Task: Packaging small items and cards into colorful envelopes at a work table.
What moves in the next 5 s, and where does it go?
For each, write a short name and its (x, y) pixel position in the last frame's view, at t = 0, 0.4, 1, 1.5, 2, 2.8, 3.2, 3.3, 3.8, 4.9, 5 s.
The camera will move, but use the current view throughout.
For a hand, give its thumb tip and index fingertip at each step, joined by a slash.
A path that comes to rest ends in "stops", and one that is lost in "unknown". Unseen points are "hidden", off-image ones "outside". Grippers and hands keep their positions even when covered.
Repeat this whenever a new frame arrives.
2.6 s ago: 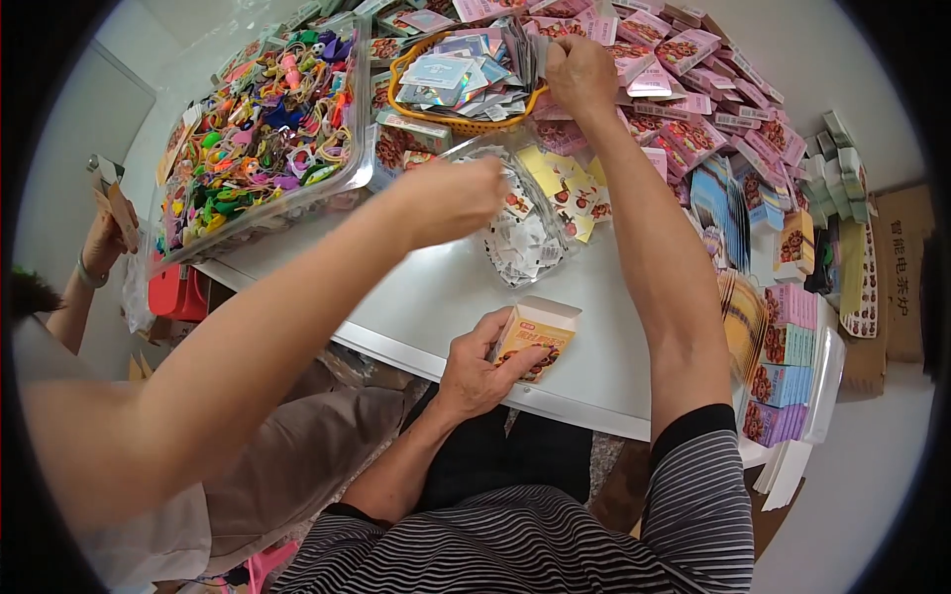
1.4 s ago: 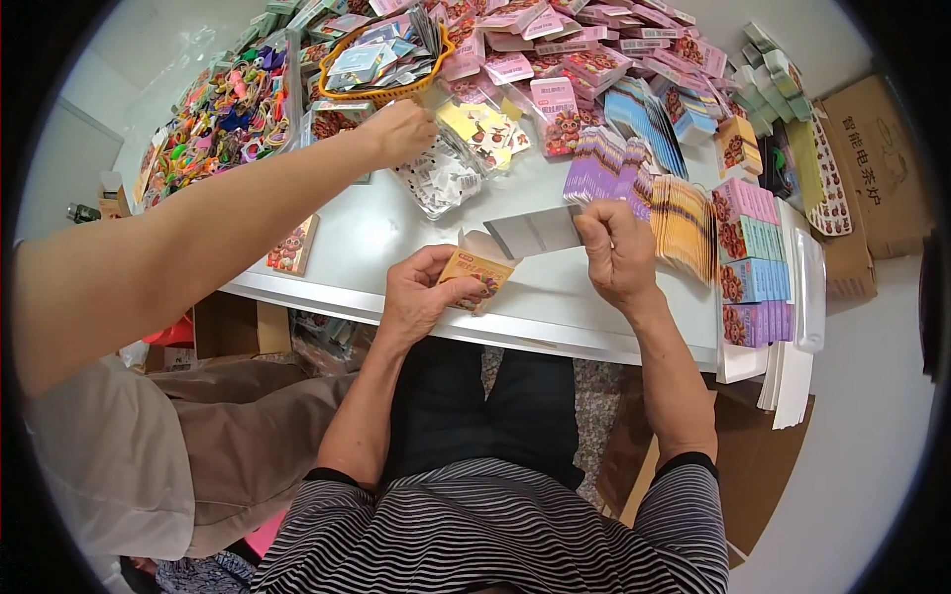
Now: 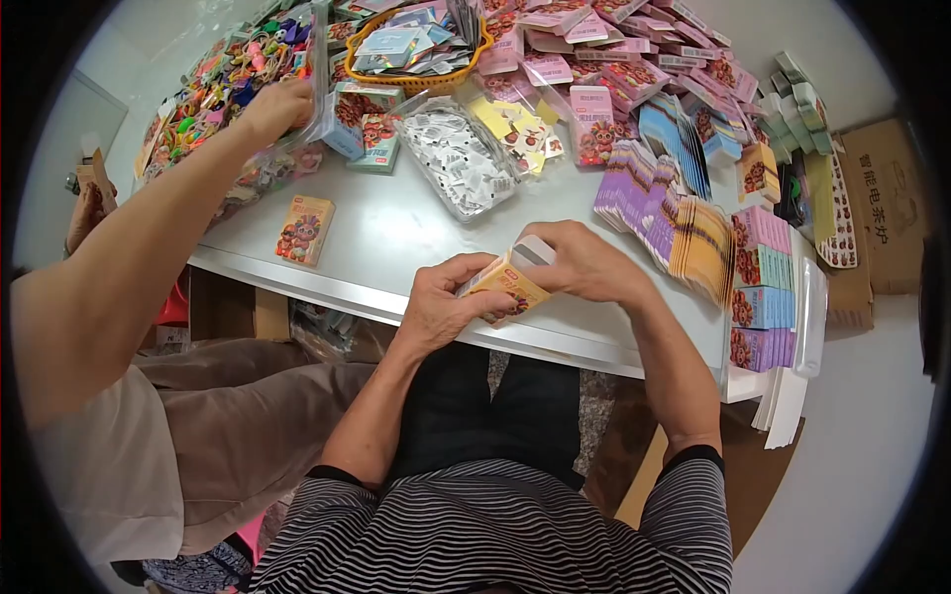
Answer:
yellow printed carton: (507, 284) (511, 280) (515, 274) (510, 272) (506, 271) (502, 266) (514, 263) (514, 266) (514, 264) (503, 260) (502, 264)
yellow-backed sticker: hidden hidden hidden (502, 123) (547, 102) hidden hidden hidden hidden hidden hidden
small white sachet: hidden hidden hidden hidden hidden hidden hidden hidden (467, 139) (516, 218) hidden
left hand: (505, 298)/(502, 263) (504, 293)/(502, 258) (506, 288)/(502, 253) (504, 286)/(499, 252) (501, 277)/(498, 246) (499, 274)/(494, 244) (506, 277)/(499, 249) (508, 280)/(503, 252) (507, 279)/(505, 251) (497, 271)/(492, 241) (499, 273)/(493, 244)
right hand: (519, 264)/(529, 258) (529, 252)/(533, 263) (505, 121)/(510, 97) (509, 114)/(516, 109) (560, 93)/(554, 98) (544, 232)/(542, 235) (469, 110)/(472, 97) (470, 116)/(472, 100) (471, 138)/(475, 134) (533, 216)/(533, 216) (531, 237)/(531, 230)

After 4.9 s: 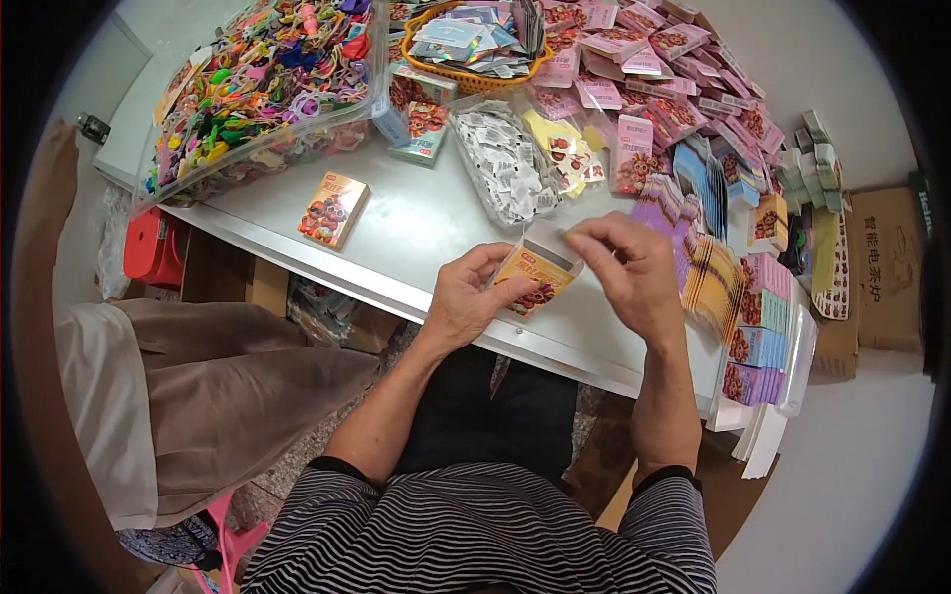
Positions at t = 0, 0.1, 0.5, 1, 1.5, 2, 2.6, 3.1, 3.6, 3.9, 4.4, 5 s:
yellow printed carton: (535, 273) (532, 276) (485, 243) (469, 244) (459, 242) (458, 238) (459, 242) (464, 237) (471, 241) (465, 236) (514, 279) (562, 291)
pale pink plastic trinket: hidden hidden hidden (349, 58) (329, 17) (450, 133) hidden hidden hidden hidden hidden hidden
red plastic toy: hidden hidden (351, 56) (351, 56) (351, 56) (351, 56) (351, 56) (351, 56) (364, 54) (441, 31) (536, 268) (567, 284)
left hand: (529, 283)/(525, 253) (529, 285)/(525, 256) (479, 262)/(474, 231) (463, 262)/(455, 234) (462, 261)/(456, 234) (450, 252)/(443, 224) (454, 255)/(446, 228) (462, 261)/(450, 234) (464, 266)/(451, 237) (460, 260)/(449, 231) (510, 306)/(500, 272) (548, 307)/(546, 281)
right hand: (580, 238)/(577, 237) (572, 257)/(571, 250) (473, 130)/(473, 112) (352, 61)/(362, 39) outside (454, 107)/(450, 114) (459, 223)/(464, 208) (417, 130)/(422, 105) (371, 44)/(373, 38) (447, 15)/(442, 22) (553, 280)/(549, 266) (617, 326)/(622, 293)

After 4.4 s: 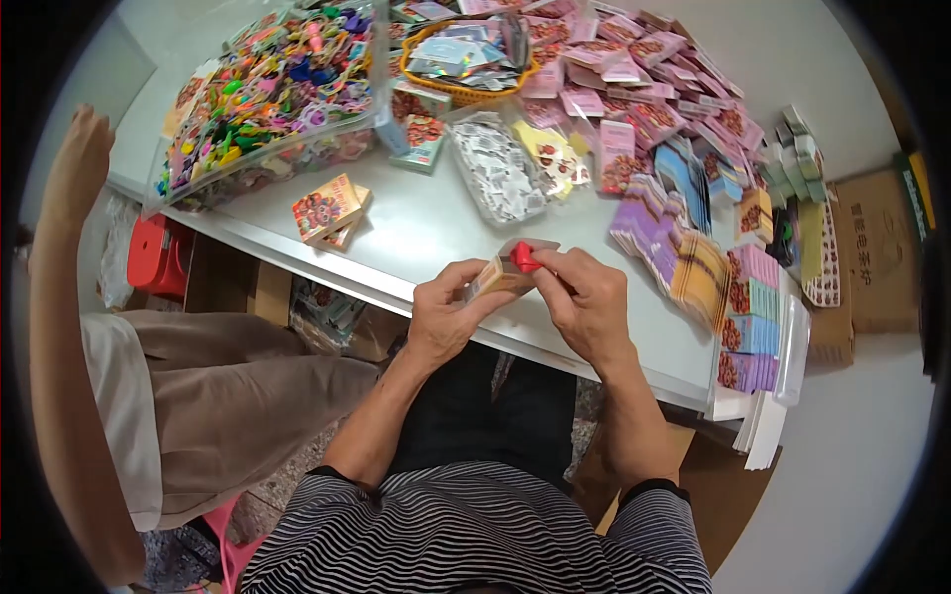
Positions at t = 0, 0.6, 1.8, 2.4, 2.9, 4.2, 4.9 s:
yellow printed carton: (505, 273) (554, 286) (560, 285) (560, 282) (560, 281) (546, 289) (326, 203)
red plastic toy: (525, 258) (556, 278) hidden hidden hidden hidden hidden
left hand: (503, 299)/(493, 268) (539, 300)/(536, 276) (543, 277)/(543, 273) (542, 276)/(548, 260) (537, 289)/(550, 273) (546, 325)/(519, 270) (340, 229)/(316, 197)
right hand: (540, 269)/(536, 255) (605, 311)/(608, 281) (572, 284)/(564, 272) (580, 285)/(574, 272) (578, 293)/(574, 278) (563, 310)/(563, 319) (524, 310)/(524, 300)

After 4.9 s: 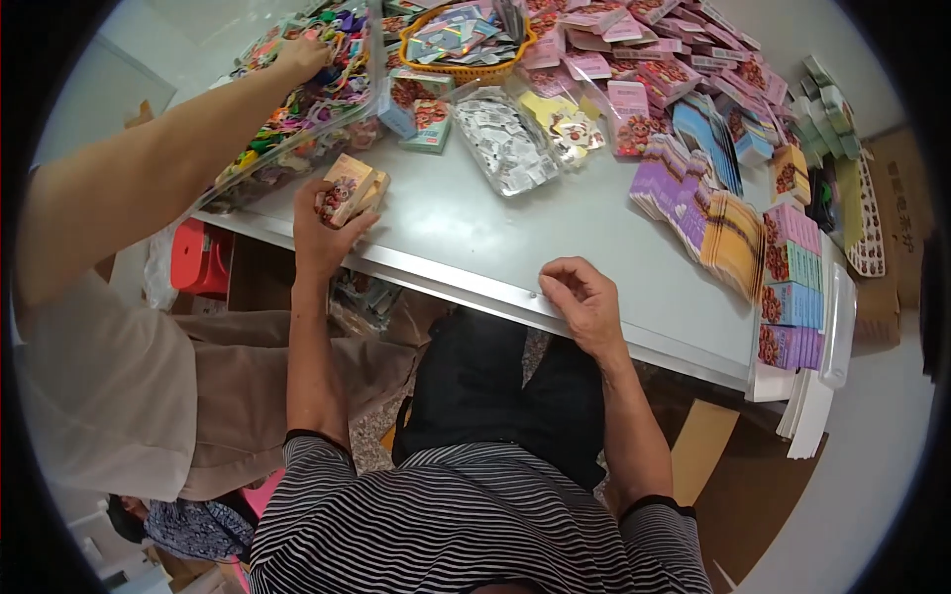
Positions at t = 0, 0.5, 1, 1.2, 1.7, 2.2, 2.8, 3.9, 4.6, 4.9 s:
yellow printed carton: hidden hidden hidden hidden hidden hidden (528, 339) (549, 395) (546, 416) (547, 422)
left hand: (361, 213)/(335, 186) (367, 202)/(327, 179) (485, 262)/(473, 235) (504, 264)/(498, 240) (509, 265)/(502, 249) (596, 335)/(581, 236) (515, 344)/(569, 304) (546, 382)/(550, 357) (551, 387)/(555, 379) (558, 390)/(559, 385)
right hand: (544, 281)/(545, 271) (564, 283)/(568, 272) (760, 281)/(764, 279) (760, 286)/(769, 282) (772, 285)/(770, 282) (703, 322)/(712, 317) (570, 370)/(596, 315) (571, 383)/(580, 370) (577, 400)/(578, 387) (576, 403)/(572, 394)

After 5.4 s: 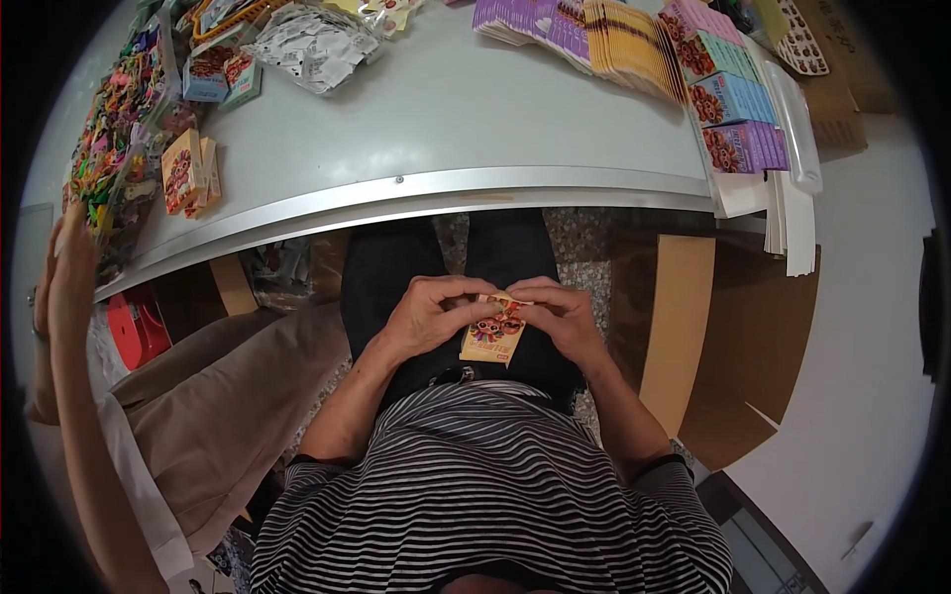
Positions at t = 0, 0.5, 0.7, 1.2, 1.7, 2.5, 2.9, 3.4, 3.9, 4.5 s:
yellow printed carton: (495, 330) (468, 320) (463, 261) (327, 192) (306, 177) (337, 170) (400, 196) (399, 193) (341, 136) (339, 135)
blue-grey cartoon card packet: hidden hidden hidden hidden hidden (334, 45) (392, 123) (405, 173) (345, 114) (344, 115)
left hand: (490, 308)/(493, 295) (469, 288)/(473, 281) (443, 262)/(430, 241) (347, 182)/(347, 162) (314, 170)/(292, 155) (371, 183)/(301, 144) (440, 214)/(370, 150) (437, 216)/(368, 156) (368, 156)/(310, 110) (371, 155)/(303, 113)
right hand: (520, 311)/(512, 298) (496, 312)/(493, 295) (503, 274)/(499, 251) (379, 159)/(352, 144) outside (349, 27)/outside (417, 110)/(426, 70) (425, 178)/(418, 151) (425, 27)/(424, 16) (405, 6)/outside

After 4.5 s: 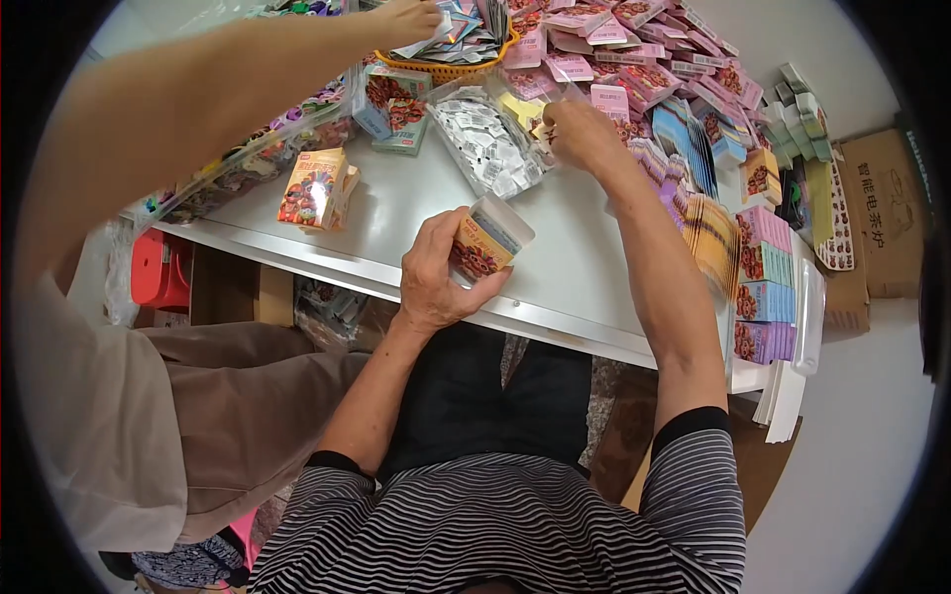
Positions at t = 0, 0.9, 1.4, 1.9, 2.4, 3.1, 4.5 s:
small cartoon sticker: (544, 131) (565, 131) (579, 148) (580, 194) (541, 221) hidden hidden
right hand: (557, 137)/(551, 124) (581, 111)/(585, 118) (591, 135)/(587, 140) (589, 177)/(575, 155) (553, 216)/(556, 207) (530, 148)/(530, 136) (525, 125)/(527, 116)

